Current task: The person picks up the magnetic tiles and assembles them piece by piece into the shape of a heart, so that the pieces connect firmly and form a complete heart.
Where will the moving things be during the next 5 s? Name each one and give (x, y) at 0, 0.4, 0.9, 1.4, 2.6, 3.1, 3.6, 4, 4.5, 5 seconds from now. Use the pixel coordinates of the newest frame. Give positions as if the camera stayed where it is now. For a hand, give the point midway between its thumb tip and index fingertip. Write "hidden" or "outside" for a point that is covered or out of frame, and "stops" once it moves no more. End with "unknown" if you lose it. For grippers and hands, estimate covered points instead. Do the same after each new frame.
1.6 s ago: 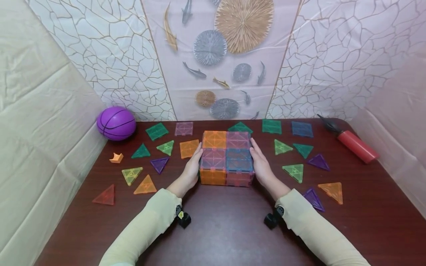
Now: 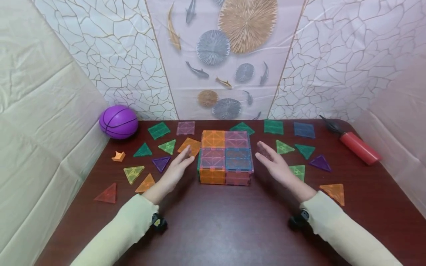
orange triangle tile: (146, 184) (147, 184) (147, 185) (149, 184) (160, 178) (196, 181) (218, 191) (222, 193) (221, 199) (216, 196)
light green triangle tile: (299, 171) (299, 171) (296, 172) (295, 172) (287, 163) (256, 172) (239, 185) (236, 189) (233, 194) (228, 190)
left hand: (196, 151) (174, 169) (157, 182) (159, 181) (165, 176) (200, 178) (223, 189) (226, 193) (230, 197) (221, 194)
right hand: (261, 146) (281, 162) (297, 171) (296, 173) (288, 158) (257, 168) (240, 181) (236, 185) (234, 193) (264, 190)

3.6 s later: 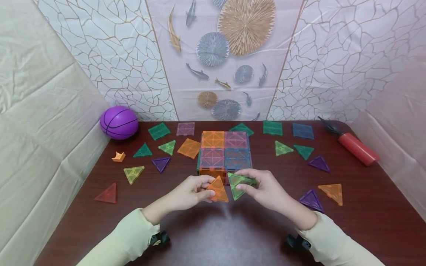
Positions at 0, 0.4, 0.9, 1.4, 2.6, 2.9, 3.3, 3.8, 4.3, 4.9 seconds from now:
orange triangle tile: (218, 191) (221, 192) (220, 198) (215, 195) (208, 193) (209, 193) (214, 194) (218, 193) stops
light green triangle tile: (238, 184) (235, 188) (232, 193) (228, 189) (220, 185) (221, 185) (227, 185) (230, 183) (233, 185) (230, 190)
purple triangle tile: (311, 200) (311, 200) (311, 200) hidden (309, 199) (307, 197) (285, 186) (255, 185) (250, 186) (247, 192)
left hand: (222, 188) (225, 193) (229, 196) (221, 193) (214, 190) (215, 190) (219, 190) (223, 189) (228, 191) (227, 192)
right hand: (239, 181) (235, 185) (233, 192) (263, 189) (308, 201) (305, 199) (282, 188) (253, 188) (246, 189) (241, 196)

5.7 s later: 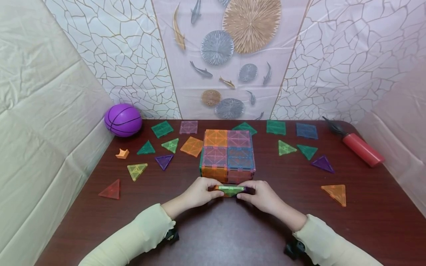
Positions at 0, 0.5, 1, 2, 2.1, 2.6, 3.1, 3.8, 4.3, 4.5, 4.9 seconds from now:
red triangle tile: (112, 191) (112, 191) (112, 190) (113, 190) (113, 189) (112, 187) (114, 188) (156, 161) (198, 177) (210, 183) (220, 190)
orange triangle tile: (336, 193) (336, 193) (336, 193) (336, 193) (336, 193) (336, 194) (332, 189) (292, 167) (261, 175) (252, 182) (240, 188)
left hand: (229, 192) (212, 186) (153, 173) (124, 189) (124, 189) (123, 189) (123, 186) (164, 161) (208, 174) (217, 181) (228, 190)
right hand: (240, 191) (258, 186) (310, 180) (335, 194) (335, 194) (335, 195) (329, 189) (291, 165) (262, 173) (252, 179) (240, 187)

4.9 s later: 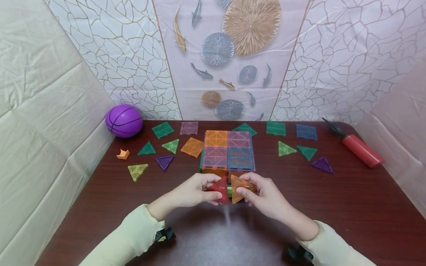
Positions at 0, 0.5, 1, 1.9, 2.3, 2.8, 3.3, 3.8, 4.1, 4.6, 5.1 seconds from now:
red triangle tile: (220, 190) (224, 196) (224, 198) (247, 189) (250, 189) (251, 188) (249, 189) (246, 188) (243, 188) (238, 191) (232, 194)
orange triangle tile: (240, 188) (238, 198) (239, 206) (261, 200) (264, 200) (265, 200) (263, 201) (260, 199) (257, 199) (252, 200) (245, 203)
yellow triangle tile: (136, 171) (136, 171) (136, 171) (136, 171) (137, 170) (137, 171) (134, 175) (154, 172) (176, 175) (206, 195) (217, 201)
left hand: (228, 191) (231, 197) (231, 198) (147, 164) (143, 168) (145, 171) (143, 175) (160, 170) (184, 173) (214, 193) (223, 198)
right hand: (240, 187) (237, 194) (236, 196) (260, 188) (263, 189) (263, 189) (262, 189) (259, 187) (257, 187) (250, 189) (244, 194)

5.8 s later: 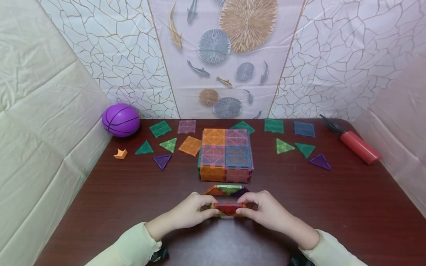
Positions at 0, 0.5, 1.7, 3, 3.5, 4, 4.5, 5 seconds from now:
orange square tile: (190, 146) (190, 146) (192, 145) (185, 146) (182, 178) (198, 198) (204, 202) (204, 204)
left hand: (223, 212) (223, 215) (198, 143) (190, 144) (189, 173) (205, 195) (211, 198) (211, 200)
right hand: (240, 209) (241, 213) (240, 214) (240, 213) (239, 213) (238, 214) (238, 215) (243, 191)

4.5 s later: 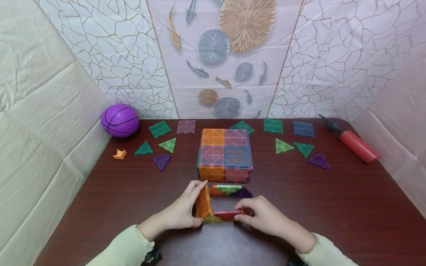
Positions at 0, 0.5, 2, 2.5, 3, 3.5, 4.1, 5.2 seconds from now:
green square tile: (242, 126) (242, 126) (242, 126) (242, 126) (242, 126) (240, 127) (249, 130) (253, 121)
right hand: (238, 215) (242, 191) (236, 193) (242, 180) (257, 127) (252, 131) (256, 131) (259, 121)

